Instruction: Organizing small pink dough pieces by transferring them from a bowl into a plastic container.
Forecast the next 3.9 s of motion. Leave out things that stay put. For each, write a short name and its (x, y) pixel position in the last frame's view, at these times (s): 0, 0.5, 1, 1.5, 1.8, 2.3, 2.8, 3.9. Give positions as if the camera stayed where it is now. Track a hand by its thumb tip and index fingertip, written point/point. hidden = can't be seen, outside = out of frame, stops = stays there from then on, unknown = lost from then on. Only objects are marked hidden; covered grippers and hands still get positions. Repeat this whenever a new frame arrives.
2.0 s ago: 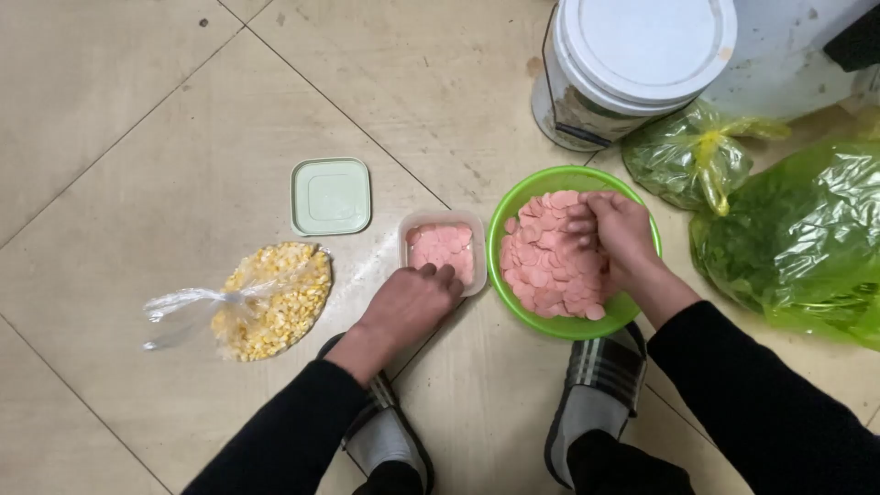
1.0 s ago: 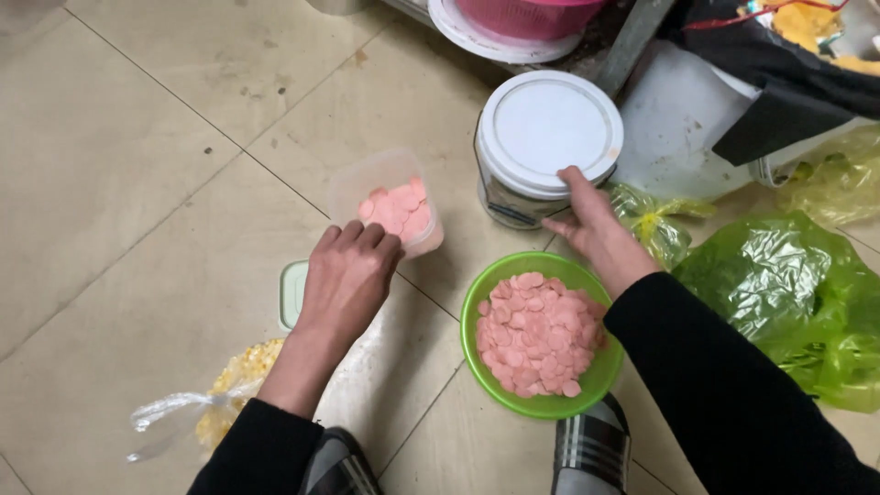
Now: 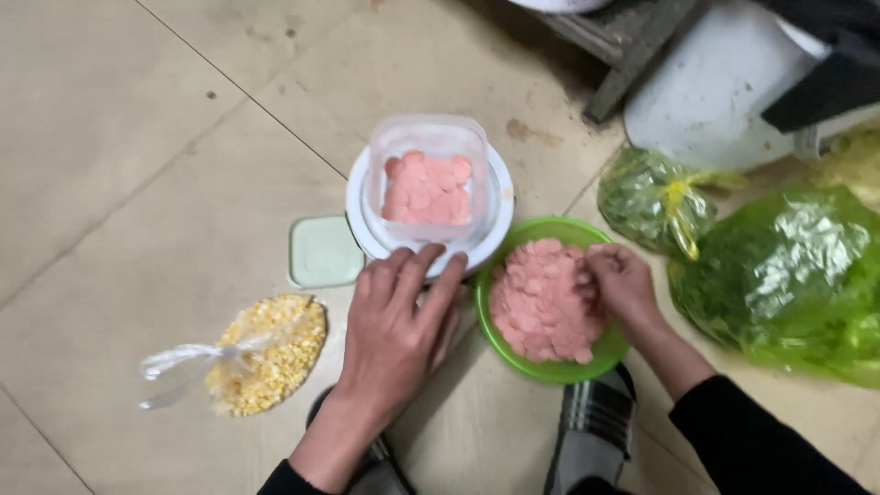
handful of pink dough slices: (591, 281) (579, 275) (567, 270) (615, 294) (672, 246) (675, 228) (592, 184) (541, 192)
left hand: (461, 282)/(464, 253) (471, 315)/(479, 304) (445, 331)/(463, 303) (401, 286)/(420, 262) (511, 315)/(529, 269) (411, 175)/(421, 159) (477, 267)/(479, 239) (481, 249)/(484, 245)
right hand: (589, 259)/(588, 256) (521, 282)/(511, 258) (568, 258)/(561, 267) (618, 271)/(611, 272) (676, 212)/(661, 228) (667, 159)/(654, 183) (593, 121)/(568, 147) (535, 127)/(519, 142)

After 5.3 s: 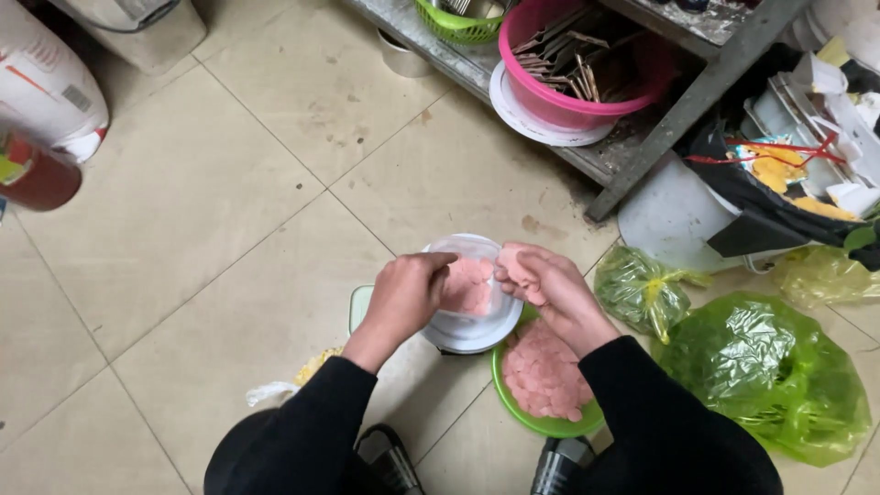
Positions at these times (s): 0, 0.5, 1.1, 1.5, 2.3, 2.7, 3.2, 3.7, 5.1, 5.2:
handful of pink dough slices: (520, 271) (493, 275) (498, 278) (485, 281) (491, 280) (493, 278) (493, 280) (501, 275) (495, 277) (494, 277)
left hand: (442, 272)/(459, 262) (472, 273)/(474, 270) (449, 265)/(459, 261) (459, 265)/(461, 263) (465, 273)/(469, 270) (453, 262)/(458, 259) (454, 263)/(462, 255) (433, 258)/(436, 257) (431, 262)/(436, 270) (431, 263)/(434, 268)
right hand: (524, 252)/(508, 245) (494, 261)/(490, 253) (501, 259)/(489, 247) (488, 272)/(476, 260) (495, 257)/(491, 252) (492, 259)/(486, 256) (494, 266)/(483, 258) (507, 260)/(494, 253) (495, 267)/(488, 255) (494, 267)/(488, 255)

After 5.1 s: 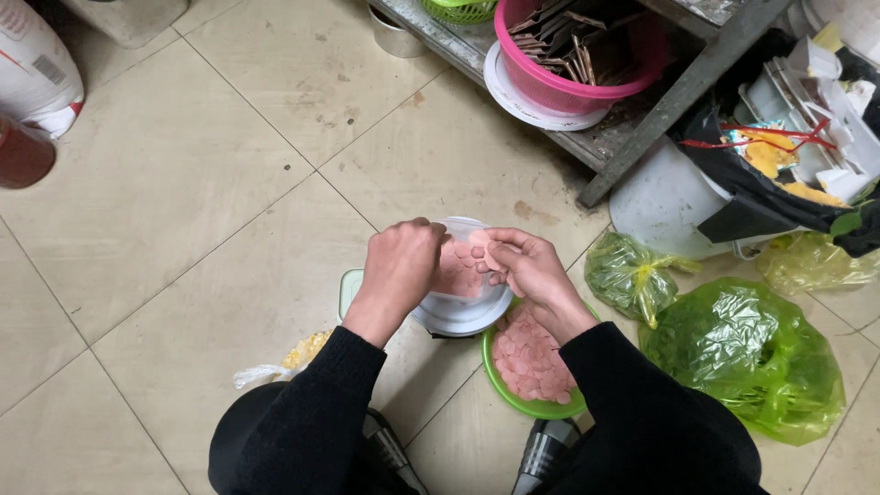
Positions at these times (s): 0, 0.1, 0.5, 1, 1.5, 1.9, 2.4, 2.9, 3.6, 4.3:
left hand: (430, 241)/(434, 249) (429, 242)/(432, 247) (456, 248)/(457, 242) (435, 234)/(435, 247) (455, 245)/(454, 246) (443, 233)/(447, 238) (461, 243)/(462, 241) (447, 239)/(451, 239) (464, 242)/(461, 242) (462, 236)/(462, 229)
right hand: (494, 246)/(486, 235) (492, 247)/(487, 235) (485, 251)/(476, 238) (494, 251)/(481, 230) (479, 256)/(473, 243) (500, 243)/(494, 232) (486, 246)/(481, 230) (511, 238)/(506, 227) (490, 234)/(482, 243) (500, 228)/(489, 235)

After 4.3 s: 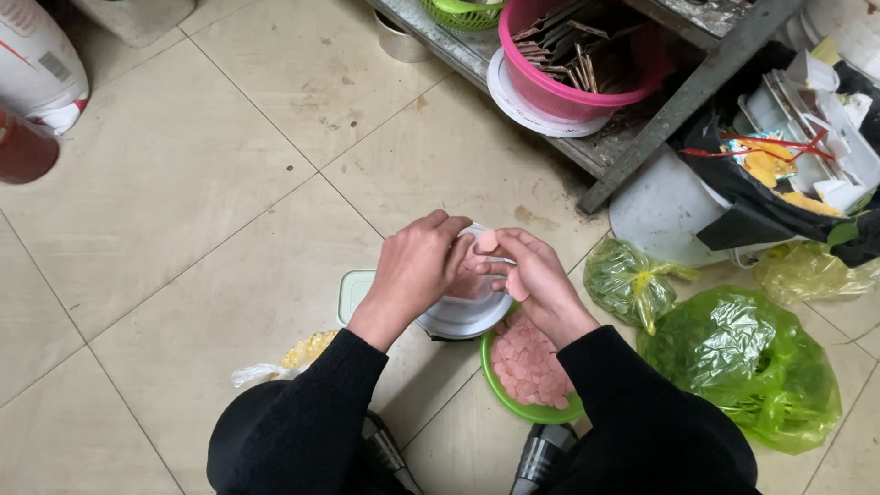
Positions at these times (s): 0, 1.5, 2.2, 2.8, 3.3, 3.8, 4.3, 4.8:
handful of pink dough slices: (495, 253) (484, 244) (491, 245) (490, 248) (502, 244) (490, 239) (486, 241) (505, 232)
left hand: (464, 238)/(465, 231) (471, 245)/(469, 234) (474, 250)/(466, 250) (470, 247)/(467, 237) (458, 234)/(457, 234) (476, 252)/(470, 252) (467, 242)/(462, 245) (445, 240)/(446, 239)
right hand: (501, 231)/(491, 238) (499, 245)/(476, 222) (504, 238)/(489, 233) (494, 242)/(489, 233) (515, 232)/(502, 225) (504, 233)/(493, 217) (496, 236)/(485, 237) (515, 233)/(509, 233)

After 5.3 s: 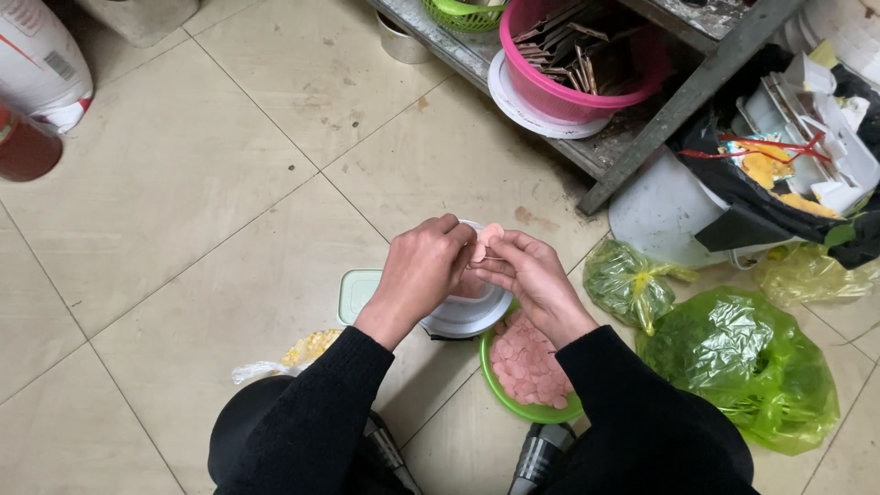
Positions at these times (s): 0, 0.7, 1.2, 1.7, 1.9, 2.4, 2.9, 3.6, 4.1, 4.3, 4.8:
handful of pink dough slices: (487, 242) (504, 232) (495, 237) (497, 232) (486, 239) (483, 240) (501, 232) (473, 252) hidden hidden hidden
left hand: (468, 247)/(460, 251) (438, 231)/(443, 231) (471, 250)/(473, 245) (455, 239)/(459, 237) (466, 240)/(473, 237) (473, 253)/(466, 253) (457, 227)/(459, 226) (465, 247)/(466, 243) (448, 235)/(456, 228) (461, 236)/(471, 228) (473, 270)/(479, 272)
right hand: (494, 239)/(487, 239) (504, 236)/(508, 232) (493, 241)/(496, 235) (513, 230)/(499, 235) (499, 236)/(489, 239) (495, 238)/(487, 241) (515, 230)/(504, 232) (480, 253)/(476, 242) (563, 242)/(558, 233) (599, 264)/(595, 258) (546, 344)/(545, 335)

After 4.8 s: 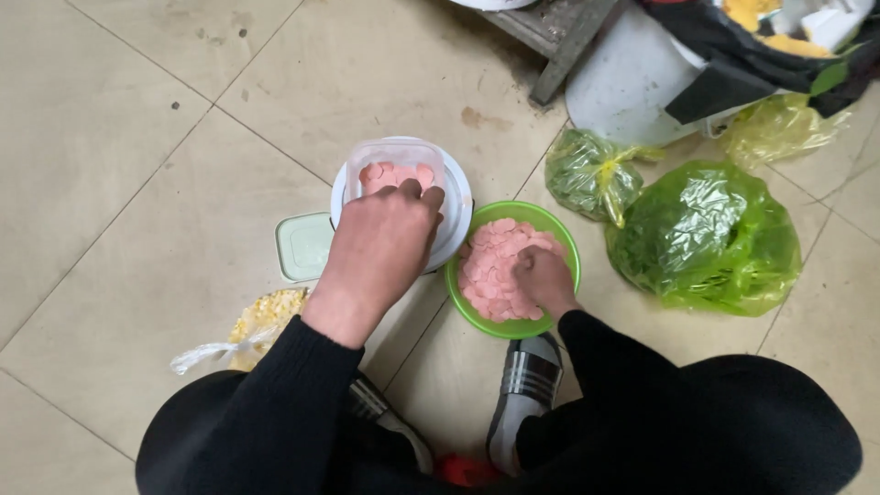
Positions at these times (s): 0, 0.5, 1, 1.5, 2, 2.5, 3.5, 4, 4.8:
handful of pink dough slices: hidden hidden (536, 244) (458, 171) (429, 194) (436, 197) (456, 177) (445, 172) (449, 175)
left hand: (414, 214)/(423, 214) (414, 214)/(414, 207) (412, 204)/(414, 189) (420, 202)/(423, 177) (403, 190)/(406, 161) (404, 181)/(408, 180) (382, 181)/(386, 179) (382, 177)/(391, 169) (398, 186)/(397, 190)
right hand: (520, 267)/(518, 257) (508, 269)/(513, 265) (541, 238)/(550, 237) (462, 161)/(446, 136) (442, 159)/(418, 169) (443, 162)/(427, 168) (463, 158)/(453, 165) (451, 165)/(445, 159) (461, 160)/(451, 158)

